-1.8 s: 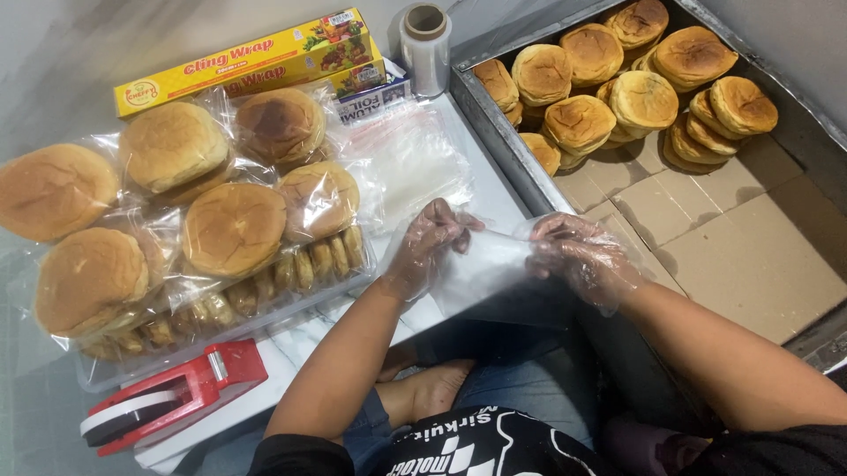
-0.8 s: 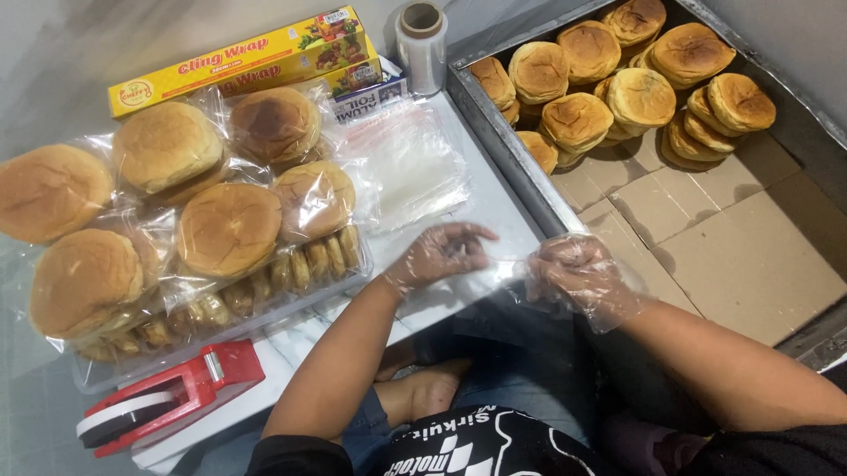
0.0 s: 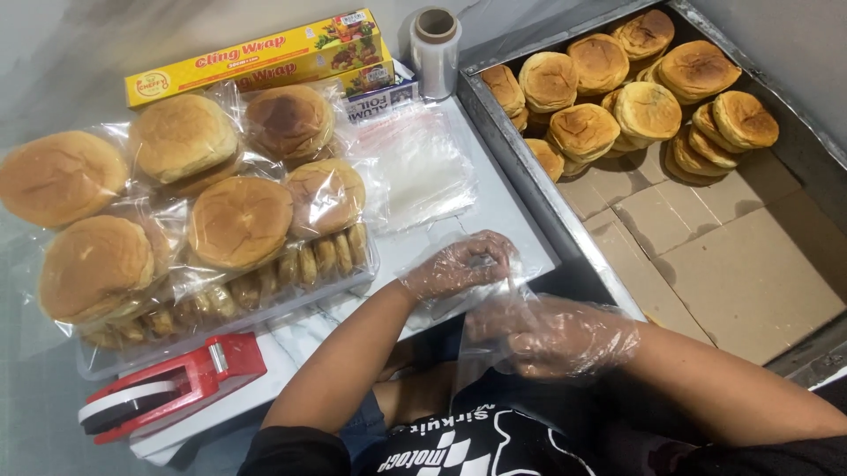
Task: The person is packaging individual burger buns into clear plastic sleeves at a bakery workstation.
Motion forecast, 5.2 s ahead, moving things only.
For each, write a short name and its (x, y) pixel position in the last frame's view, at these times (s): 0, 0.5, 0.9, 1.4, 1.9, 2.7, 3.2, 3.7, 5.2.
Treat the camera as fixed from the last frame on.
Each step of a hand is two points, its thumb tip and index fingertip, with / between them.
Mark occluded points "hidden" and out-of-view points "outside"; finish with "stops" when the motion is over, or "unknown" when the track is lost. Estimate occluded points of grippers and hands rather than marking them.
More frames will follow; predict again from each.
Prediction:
clear plastic sleeve: (492, 331) (531, 248) (506, 253) (495, 261) (500, 251) (495, 255) (501, 250) (496, 256) (491, 257)
golden burger bun: hidden hidden hidden hidden hidden hidden hidden (662, 341) (664, 274)
left hand: (511, 272)/(509, 269) (485, 309)/(477, 215) (522, 293)/(525, 243) (517, 273)/(519, 259) (518, 301)/(539, 285) (495, 254)/(500, 248) (470, 230)/(478, 223) (468, 231)/(473, 229) (463, 227)/(469, 218)
right hand: (507, 309)/(499, 286) (530, 272)/(535, 264) (515, 280)/(521, 269) (516, 290)/(509, 268) (608, 285)/(542, 222) (499, 299)/(489, 274) (803, 137)/(816, 136) (609, 302)/(604, 283) (653, 290)/(647, 247)

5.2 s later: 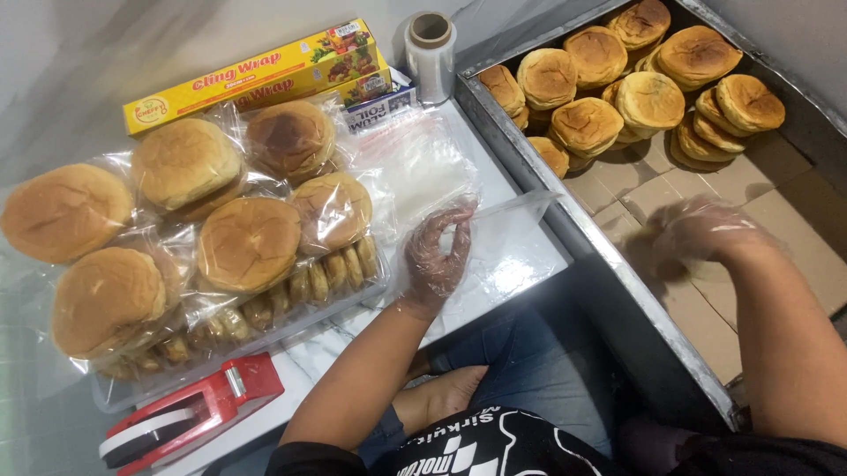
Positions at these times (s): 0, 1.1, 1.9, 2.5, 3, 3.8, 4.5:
clear plastic sleeve: (492, 251) (502, 254) (523, 250) (514, 270) (518, 248) (530, 264) (523, 264)
golden burger bun: (668, 257) (574, 223) (530, 250) (510, 263) (518, 246) (517, 257) (513, 258)
left hand: (462, 223)/(467, 214) (475, 234)/(496, 214) (504, 269)/(524, 236) (527, 309)/(555, 271) (471, 216)/(476, 201) (501, 241)/(508, 206) (513, 261)/(485, 216)
right hand: (658, 273)/(649, 231) (598, 267)/(605, 210) (543, 266)/(533, 239) (554, 276)/(542, 261) (534, 292)/(514, 281) (531, 296)/(512, 280) (532, 298)/(510, 274)

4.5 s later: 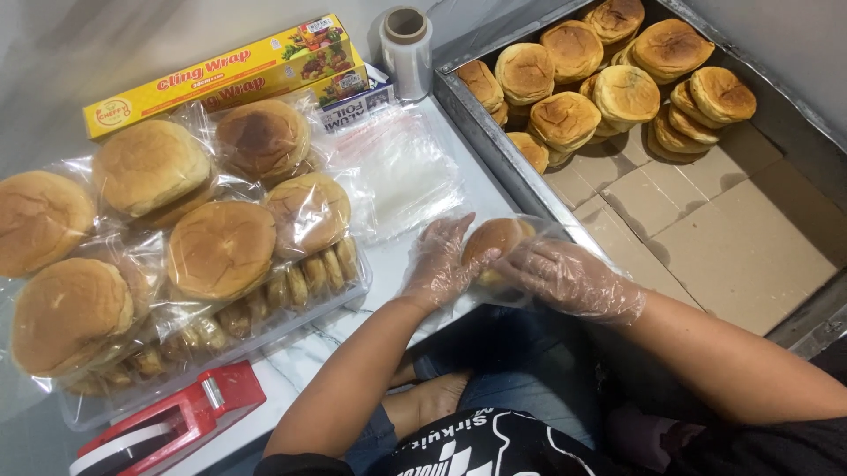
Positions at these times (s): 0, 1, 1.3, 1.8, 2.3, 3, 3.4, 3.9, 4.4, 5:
clear plastic sleeve: (510, 258) (503, 236) (507, 242) (473, 191) (494, 205) (498, 228) (500, 230) (492, 223) (492, 229) (486, 245)
golden burger bun: (499, 253) (476, 229) (483, 237) (454, 206) (477, 220) (497, 241) (500, 245) (489, 231) (489, 241) (485, 248)
left hand: (500, 256)/(470, 211) (486, 231)/(458, 196) (496, 236)/(475, 197) (452, 211)/(445, 195) (479, 215)/(468, 205) (466, 204)/(472, 205) (461, 204)/(467, 209) (443, 203)/(451, 208) (448, 207)/(438, 224) (445, 228)/(429, 209)
right hand: (519, 292)/(497, 268) (527, 246)/(525, 219) (533, 266)/(522, 216) (585, 202)/(578, 173) (538, 212)/(522, 192) (547, 204)/(539, 196) (541, 201)/(530, 204) (548, 199)/(536, 190) (541, 214)/(540, 189) (546, 242)/(523, 228)

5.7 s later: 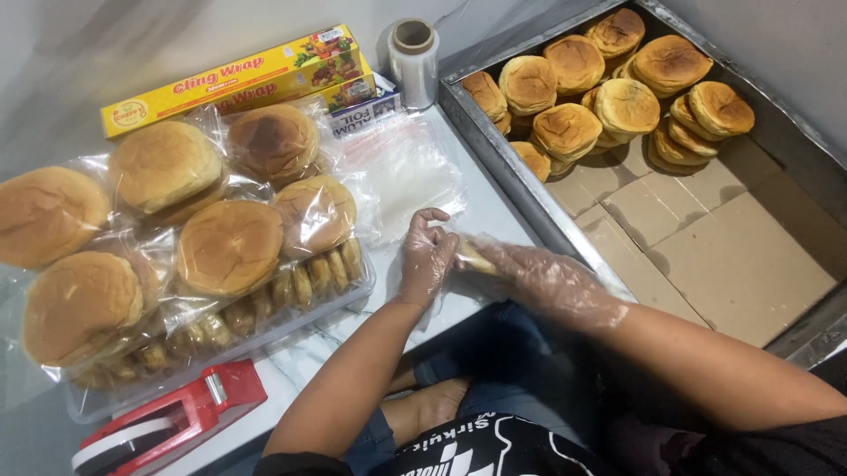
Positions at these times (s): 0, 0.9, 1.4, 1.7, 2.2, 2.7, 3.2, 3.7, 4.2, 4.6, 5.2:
clear plastic sleeve: (479, 259) (495, 247) (498, 266) (504, 274) (503, 282) (503, 288) (501, 288) (501, 285) (473, 233) (490, 257) (500, 287)
golden burger bun: (479, 260) (495, 249) (497, 266) (503, 272) (501, 280) (501, 285) (500, 285) (499, 282) (472, 235) (487, 255) (499, 285)
left hand: (455, 239)/(446, 219) (517, 241)/(502, 211) (482, 257)/(495, 244) (494, 266)/(505, 250) (502, 279)/(506, 265) (504, 282)/(506, 263) (506, 288)/(504, 269) (503, 280)/(501, 266) (472, 223)/(470, 208) (500, 241)/(494, 226) (497, 280)/(501, 263)
right hand: (504, 283)/(483, 243) (484, 279)/(491, 266) (523, 246)/(532, 218) (536, 231)/(537, 234) (523, 244)/(523, 242) (521, 248)/(518, 249) (533, 235)/(531, 240) (532, 227)/(528, 230) (506, 285)/(504, 263) (522, 261)/(518, 216) (533, 259)/(532, 261)

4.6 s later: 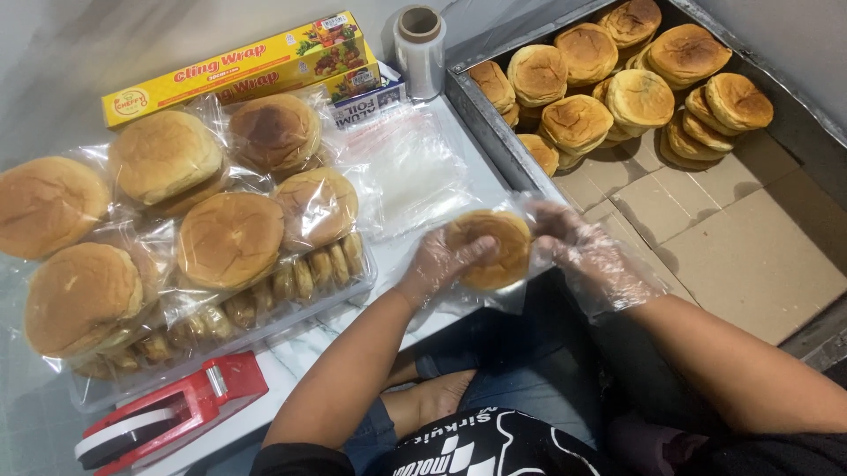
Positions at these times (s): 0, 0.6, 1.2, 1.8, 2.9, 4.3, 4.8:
clear plastic sleeve: (492, 251) (502, 282) (506, 281) (366, 249) (220, 250) (218, 237) (218, 237)
golden burger bun: (490, 250) (500, 280) (505, 278) (365, 247) (220, 250) (218, 237) (218, 237)
left hand: (503, 236)/(497, 220) (498, 276)/(503, 258) (510, 282)/(508, 259) (318, 256)/(327, 226) (223, 286)/(220, 292) (470, 416)/(484, 396) (502, 463)/(513, 454)
right hand: (525, 257)/(521, 210) (536, 255)/(535, 257) (555, 226)/(573, 228) (535, 237)/(540, 221) (544, 252)/(539, 242) (538, 256)/(535, 250) (527, 253)/(528, 246)

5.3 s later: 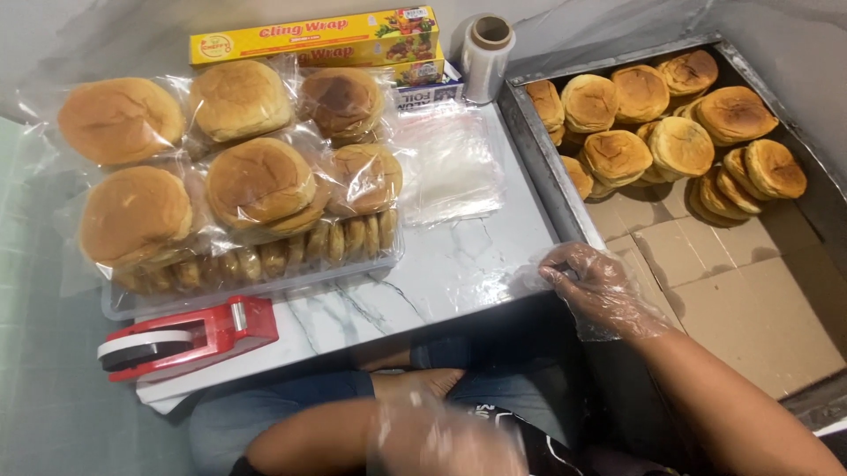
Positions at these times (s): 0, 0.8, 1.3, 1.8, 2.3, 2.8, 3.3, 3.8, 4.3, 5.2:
clear plastic sleeve: hidden (457, 162) (457, 162) (457, 162) (457, 162) (457, 162) (456, 166) (536, 221) (556, 267) (529, 286)
right hand: (544, 267)/(545, 263) (540, 277)/(540, 271) (540, 276)/(539, 272) (539, 278)/(539, 271) (535, 282)/(536, 274) (535, 282)/(535, 277) (536, 280)/(533, 274) (625, 217)/(596, 195) (581, 245)/(591, 215) (575, 256)/(571, 256)

